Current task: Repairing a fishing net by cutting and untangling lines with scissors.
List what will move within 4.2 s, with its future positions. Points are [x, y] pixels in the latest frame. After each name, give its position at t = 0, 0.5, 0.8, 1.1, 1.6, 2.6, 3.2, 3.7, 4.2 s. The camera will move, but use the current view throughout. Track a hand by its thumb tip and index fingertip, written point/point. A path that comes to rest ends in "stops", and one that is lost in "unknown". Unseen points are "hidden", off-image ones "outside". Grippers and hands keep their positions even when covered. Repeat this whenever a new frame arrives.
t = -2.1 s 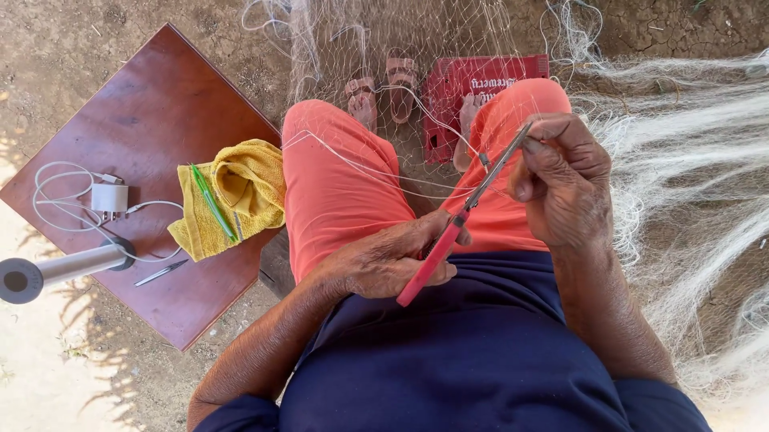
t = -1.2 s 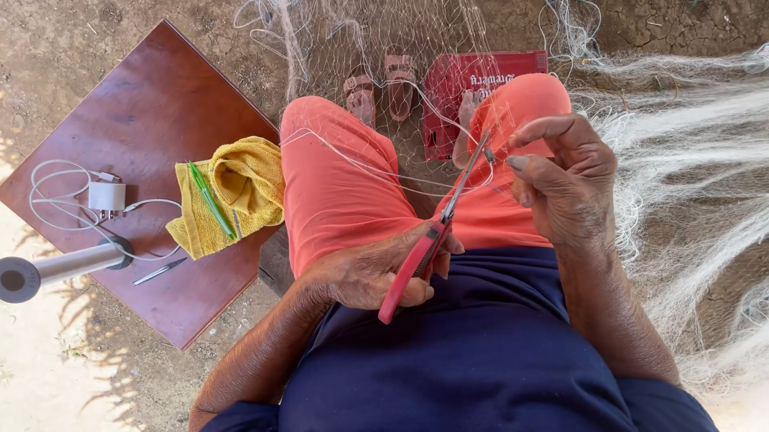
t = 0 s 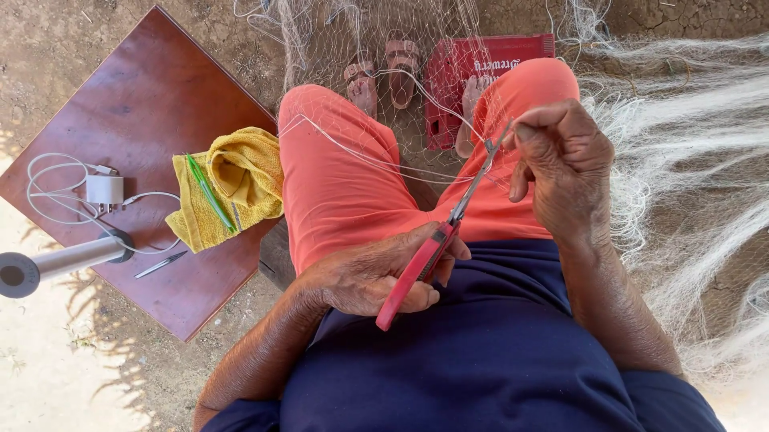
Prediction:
red-handled scissors: [449, 227] [468, 225] [473, 213] [472, 212] [468, 221] [472, 211] [386, 178] [369, 197] [362, 185]
fishing net with weighted line: [472, 120] [474, 121] [475, 121] [476, 121] [474, 122] [474, 124] [469, 125] [416, 138] [454, 127]
left hand: [430, 298]/[455, 266] [445, 298]/[473, 271] [455, 279]/[478, 254] [456, 274]/[477, 252] [458, 279]/[475, 259] [454, 270]/[466, 254] [417, 240]/[427, 189] [382, 297]/[396, 244] [372, 255]/[383, 212]
right hand: [522, 130]/[524, 130] [557, 115]/[551, 123] [551, 123]/[546, 132] [550, 125]/[544, 136] [545, 128]/[539, 142] [540, 135]/[536, 146] [603, 141]/[602, 121] [452, 195]/[440, 191] [615, 143]/[631, 64]

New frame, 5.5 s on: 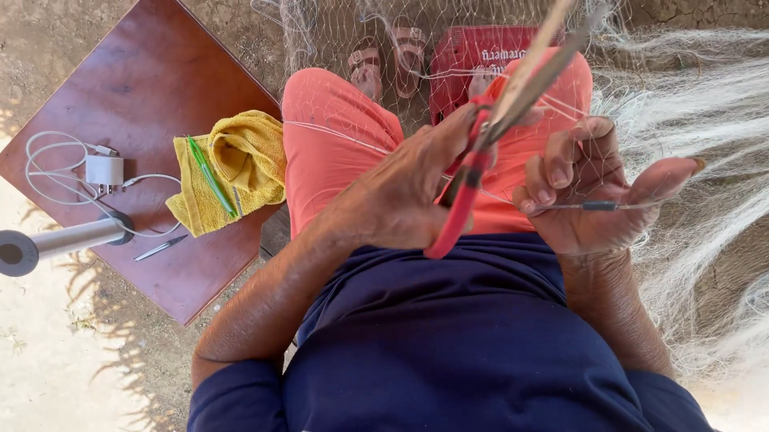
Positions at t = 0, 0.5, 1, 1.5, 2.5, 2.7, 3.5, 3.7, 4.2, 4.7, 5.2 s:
red-handled scissors: [487, 142] [442, 114] [434, 135] [407, 125] [424, 133] [428, 136] [421, 142] [411, 138] [434, 135] [448, 153] [461, 171]
fishing net with weighted line: [505, 126] [506, 118] [499, 121] [495, 119] [511, 121] [510, 118] [525, 109] [535, 104] [533, 93] [522, 105] [504, 110]
left hand: [478, 210]/[505, 137] [457, 194]/[453, 152] [454, 214]/[445, 179] [441, 207]/[432, 167] [454, 205]/[444, 174] [457, 207]/[450, 178] [449, 206]/[445, 186] [442, 208]/[437, 173] [459, 202]/[461, 169] [460, 216]/[459, 184] [463, 220]/[501, 154]
right hand: [693, 165]/[589, 137] [703, 150]/[629, 117] [684, 122]/[588, 111] [618, 112]/[585, 94] [601, 134]/[592, 108] [606, 136]/[622, 108] [617, 161]/[637, 119] [623, 151]/[656, 107] [580, 131]/[608, 96] [566, 138]/[587, 126] [546, 122]/[562, 87]

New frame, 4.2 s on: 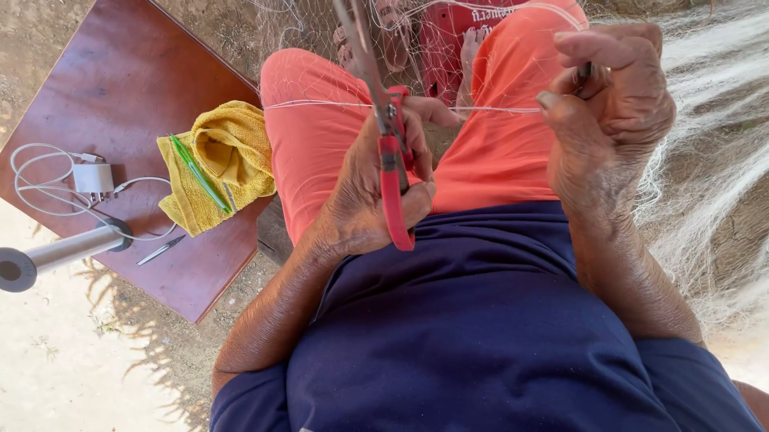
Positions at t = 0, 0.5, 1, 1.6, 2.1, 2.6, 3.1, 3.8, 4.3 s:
red-handled scissors: [388, 122] [408, 140] [425, 156] [431, 154] [440, 121] [487, 175] [530, 176] [405, 112] [402, 161]
fishing net with weighted line: [487, 62] [480, 76] [463, 84] [474, 81] [473, 85] [468, 57] [473, 56] [462, 69] [444, 91]
left hand: [427, 189]/[421, 155] [431, 203]/[423, 171] [436, 206]/[463, 133] [437, 217]/[465, 141] [447, 188]/[474, 110] [465, 257]/[483, 236] [499, 259]/[521, 233] [443, 163]/[448, 112] [438, 240]/[441, 197]
right hand: [546, 96]/[567, 54] [533, 105]/[553, 89] [512, 90]/[522, 50] [531, 47]/[540, 62] [576, 34]/[581, 39] [636, 25]/[636, 16] [663, 29]/[653, 30] [634, 70]/[606, 58] [478, 98]/[478, 82]

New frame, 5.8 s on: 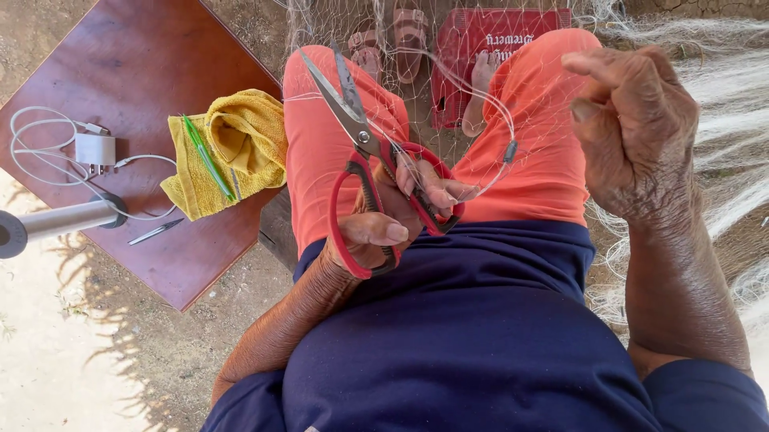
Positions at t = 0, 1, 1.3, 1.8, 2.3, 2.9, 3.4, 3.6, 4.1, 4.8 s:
red-handled scissors: [368, 150] [382, 153] [386, 148] [377, 177] [517, 199] [534, 177] [538, 170] [538, 169] [532, 164] [391, 134]
fishing net with weighted line: [469, 114] [468, 116] [467, 113] [479, 75] [485, 65] [492, 71] [489, 74] [488, 76] [482, 87] [489, 89]
left hand: [397, 238]/[400, 191] [405, 245]/[413, 198] [414, 234]/[415, 187] [406, 240]/[408, 204] [486, 269]/[487, 266] [517, 239]/[529, 215] [524, 233]/[528, 217] [524, 235]/[529, 216] [510, 226]/[516, 224] [427, 207]/[433, 169]
right hand: [573, 97]/[568, 60] [560, 82]/[564, 83] [568, 95]/[566, 107] [596, 68]/[605, 81] [620, 73]/[621, 81] [627, 96]/[631, 95] [614, 99]/[615, 102] [610, 99]/[611, 99] [600, 106]/[597, 112] [663, 84]/[663, 87]

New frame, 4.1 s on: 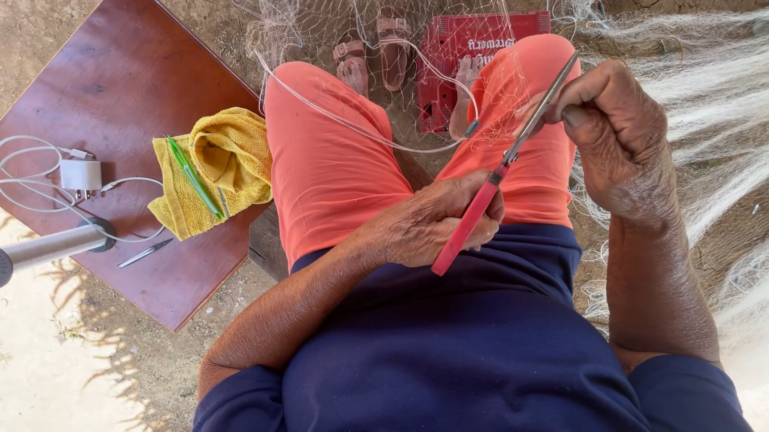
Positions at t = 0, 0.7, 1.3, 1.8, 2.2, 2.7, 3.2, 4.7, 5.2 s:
red-handled scissors: [502, 168] [365, 146] [405, 196] [403, 194] [388, 163] [390, 165] [430, 146] [403, 149] [441, 207]
fishing net with weighted line: [451, 96] [456, 98] [441, 132] [436, 134] [472, 112] [492, 114] [491, 110] [446, 111] [469, 77]
left hand: [485, 229]/[491, 227] [405, 215]/[408, 178] [408, 284]/[419, 240] [415, 284]/[422, 240] [401, 246]/[408, 202] [414, 238]/[411, 202] [446, 226]/[455, 182] [446, 220]/[438, 182] [441, 254]/[425, 230]
right hand: [563, 109]/[560, 115] [619, 86]/[618, 89] [542, 99]/[554, 62] [512, 129]/[447, 127] [621, 138]/[597, 69] [569, 149]/[593, 82] [581, 158]/[595, 129] [519, 139]/[519, 136] [597, 92]/[591, 104]

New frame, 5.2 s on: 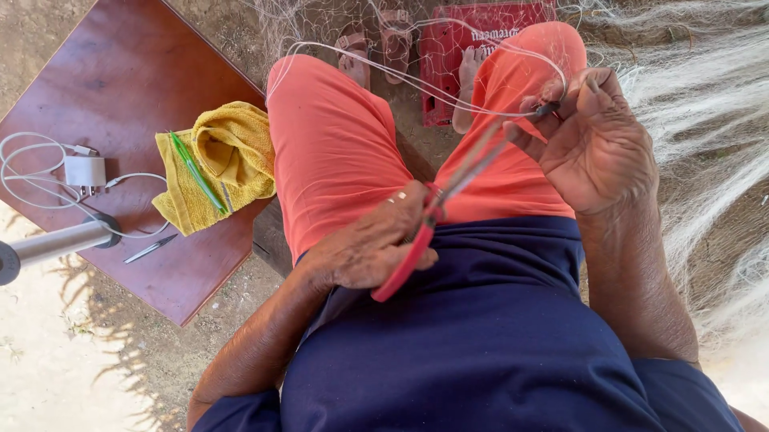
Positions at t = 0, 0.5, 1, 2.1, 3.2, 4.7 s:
red-handled scissors: [436, 206] [497, 183] [502, 170] [511, 172] [355, 109] [353, 141]
fishing net with weighted line: [463, 72] [475, 72] [476, 70] [476, 81] [474, 90] [414, 121]
left hand: [436, 255]/[421, 229] [476, 238]/[490, 210] [497, 202]/[471, 196] [489, 213]/[479, 197] [381, 166]/[383, 127] [362, 202]/[372, 174]
right hand: [594, 86]/[588, 99] [609, 100]/[603, 104] [601, 118]/[593, 107] [606, 128]/[588, 110] [628, 117]/[597, 135] [484, 118]/[457, 70]

